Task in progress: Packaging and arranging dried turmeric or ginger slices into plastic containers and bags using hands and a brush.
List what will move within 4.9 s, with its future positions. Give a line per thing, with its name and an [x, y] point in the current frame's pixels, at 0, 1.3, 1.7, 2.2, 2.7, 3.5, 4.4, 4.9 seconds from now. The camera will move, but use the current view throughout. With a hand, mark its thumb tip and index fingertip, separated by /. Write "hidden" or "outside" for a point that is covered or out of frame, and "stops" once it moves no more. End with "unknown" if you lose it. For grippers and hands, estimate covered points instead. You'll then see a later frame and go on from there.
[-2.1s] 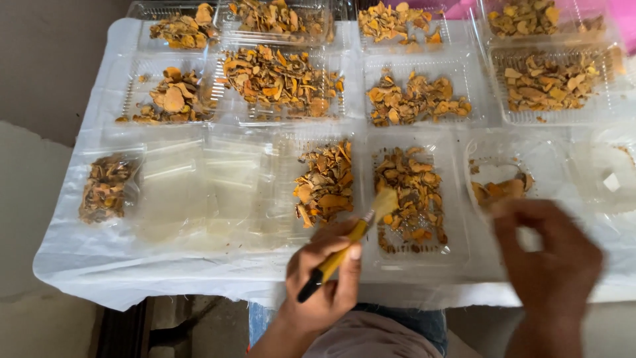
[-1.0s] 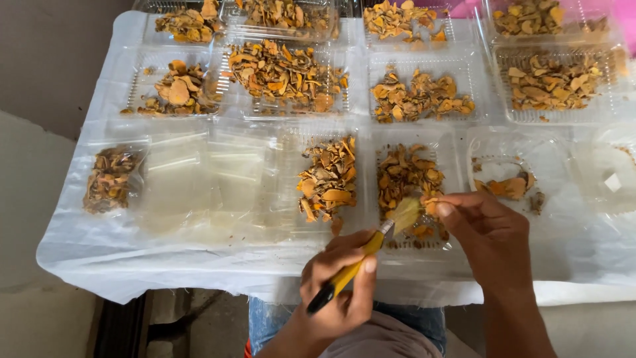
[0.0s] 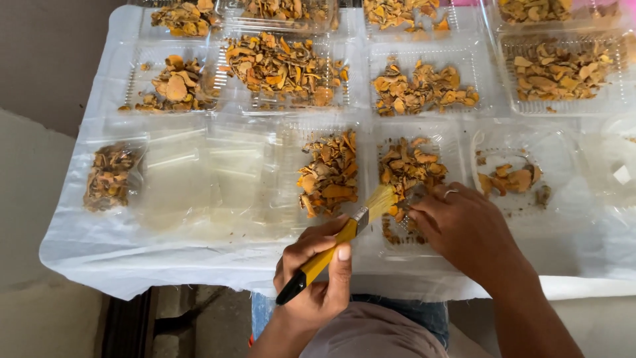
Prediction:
yellow brush with black handle tip: [336, 245] [331, 242] [334, 243] [383, 258] [335, 245] [361, 250] [338, 245] [349, 253]
dried turmeric slice: hidden hidden [408, 192] [430, 208] hidden hidden hidden hidden
left hand: [346, 252]/[332, 241] [339, 252]/[321, 245] [344, 253]/[326, 245] [392, 268]/[379, 260] [342, 257]/[324, 250] [370, 261]/[359, 256] [348, 257]/[330, 251] [358, 264]/[343, 257]
right hand: [416, 218]/[414, 209] [469, 191]/[463, 179] [418, 198]/[416, 193] [439, 203]/[440, 194] [459, 207]/[463, 199] [426, 197]/[424, 183] [477, 205]/[469, 192] [416, 208]/[415, 201]

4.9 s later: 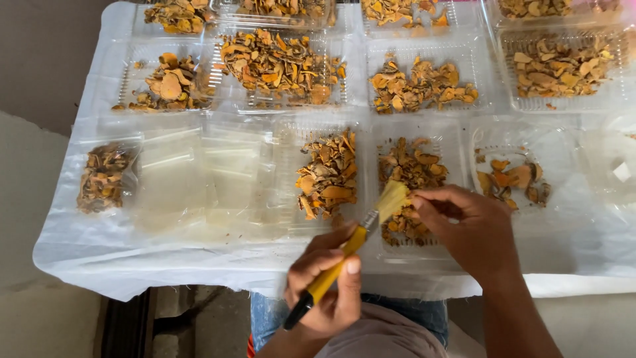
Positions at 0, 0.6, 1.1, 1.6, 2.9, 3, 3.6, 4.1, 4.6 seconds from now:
yellow brush with black handle tip: [347, 252] [386, 258] [354, 245] [356, 248] [337, 243] [338, 238] [349, 256] [353, 249] [338, 241]
dried turmeric slice: [407, 203] [473, 191] hidden hidden hidden hidden hidden hidden hidden
dried turmeric slice: hidden hidden hidden hidden hidden hidden [421, 203] [462, 198] hidden
left hand: [356, 263]/[341, 256] [390, 258]/[387, 271] [366, 255]/[347, 252] [368, 256]/[349, 254] [349, 247]/[335, 239] [350, 249]/[334, 241] [359, 268]/[348, 262] [362, 253]/[356, 243] [347, 251]/[331, 244]
right hand: [415, 205]/[415, 197] [488, 189]/[494, 192] [428, 224]/[431, 209] [408, 217]/[404, 192] [497, 208]/[503, 197] [441, 223]/[435, 202] [430, 211]/[430, 200] [475, 198]/[487, 198] [438, 226]/[437, 206]

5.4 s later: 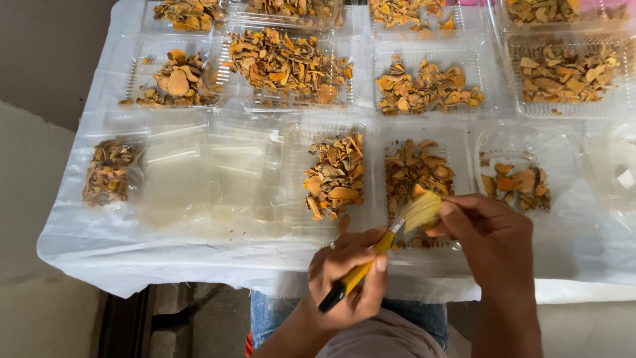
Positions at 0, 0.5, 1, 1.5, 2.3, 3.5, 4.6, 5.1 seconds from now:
yellow brush with black handle tip: [378, 251] [361, 243] [352, 240] [366, 254] [362, 243] [392, 254] [352, 237] [378, 252]
left hand: [381, 260]/[368, 252] [374, 250]/[358, 246] [363, 250]/[347, 242] [376, 265]/[363, 258] [375, 248]/[360, 242] [399, 263]/[385, 252] [362, 246]/[348, 237] [387, 261]/[374, 252]
right hand: [441, 207]/[440, 206] [508, 209]/[516, 203] [419, 229]/[424, 210] [434, 211]/[431, 206] [528, 212]/[531, 207] [452, 212]/[457, 201] [423, 164]/[419, 158] [453, 185]/[447, 182]

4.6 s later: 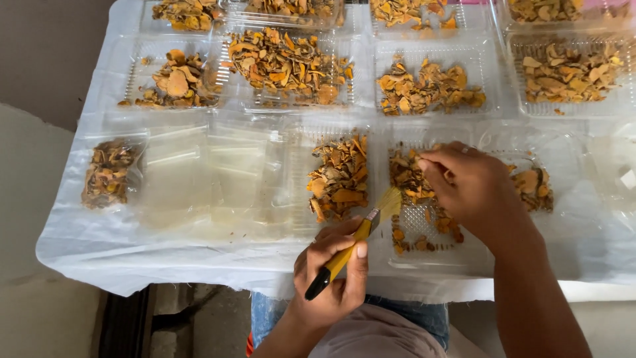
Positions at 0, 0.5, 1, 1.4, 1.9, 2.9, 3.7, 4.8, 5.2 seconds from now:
yellow brush with black handle tip: [353, 242] [378, 257] [353, 240] [350, 244] [351, 247] [356, 243] [387, 249] [361, 250] [375, 259]
left hand: [363, 251]/[349, 242] [388, 266]/[375, 258] [362, 252]/[348, 243] [360, 253]/[345, 245] [361, 257]/[345, 250] [367, 252]/[352, 242] [390, 262]/[373, 255] [373, 259]/[356, 254] [384, 272]/[369, 268]
right hand: [424, 167]/[419, 160] [453, 188]/[448, 185] [539, 200]/[534, 175] [449, 165]/[442, 165] [438, 168]/[442, 155] [511, 192]/[514, 179] [444, 202]/[444, 196] [449, 195]/[447, 192] [447, 199]/[446, 187]

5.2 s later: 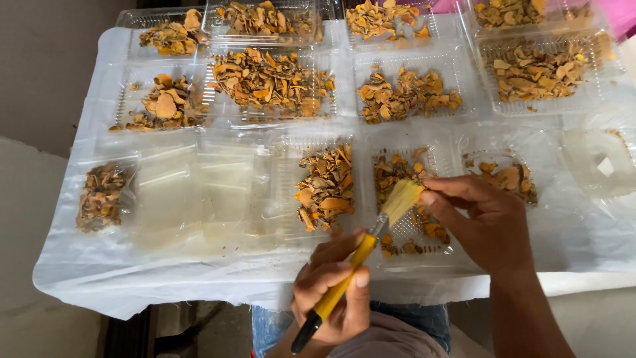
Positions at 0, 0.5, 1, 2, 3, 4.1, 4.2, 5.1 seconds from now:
yellow brush with black handle tip: [358, 260] [384, 243] [348, 244] [368, 251] [335, 248] [329, 248] [328, 249] [372, 253]
left hand: [367, 272]/[352, 269] [388, 260]/[376, 253] [359, 253]/[343, 247] [371, 263]/[358, 256] [344, 257]/[330, 251] [341, 254]/[324, 250] [340, 256]/[323, 253] [375, 270]/[362, 265]
right hand: [428, 199]/[427, 187] [441, 200]/[445, 189] [456, 197]/[454, 184] [434, 205]/[438, 199] [405, 201]/[402, 190] [443, 204]/[450, 196] [400, 221]/[400, 205] [426, 215]/[420, 215]

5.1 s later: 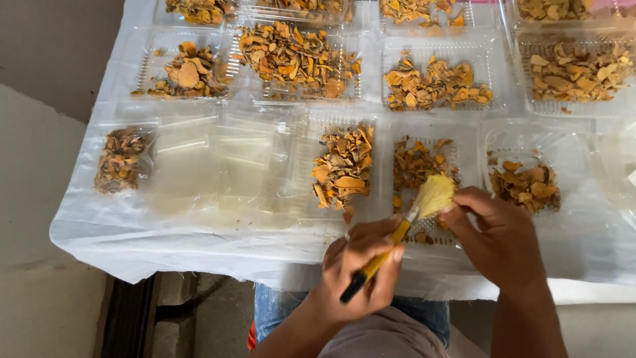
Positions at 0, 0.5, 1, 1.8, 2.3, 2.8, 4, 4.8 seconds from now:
yellow brush with black handle tip: [396, 239] [368, 233] [368, 237] [370, 234] [362, 235] [364, 233] [357, 230] [371, 239]
left hand: [397, 255]/[385, 249] [379, 242]/[364, 235] [379, 246]/[364, 239] [381, 242]/[367, 236] [371, 241]/[358, 234] [376, 243]/[361, 235] [369, 237]/[353, 230] [378, 246]/[359, 237]
right hand: [449, 208]/[441, 208] [481, 207]/[488, 202] [433, 206]/[429, 202] [552, 193]/[547, 184] [443, 180]/[429, 170] [447, 181]/[444, 172] [436, 193]/[406, 169] [456, 204]/[446, 186]

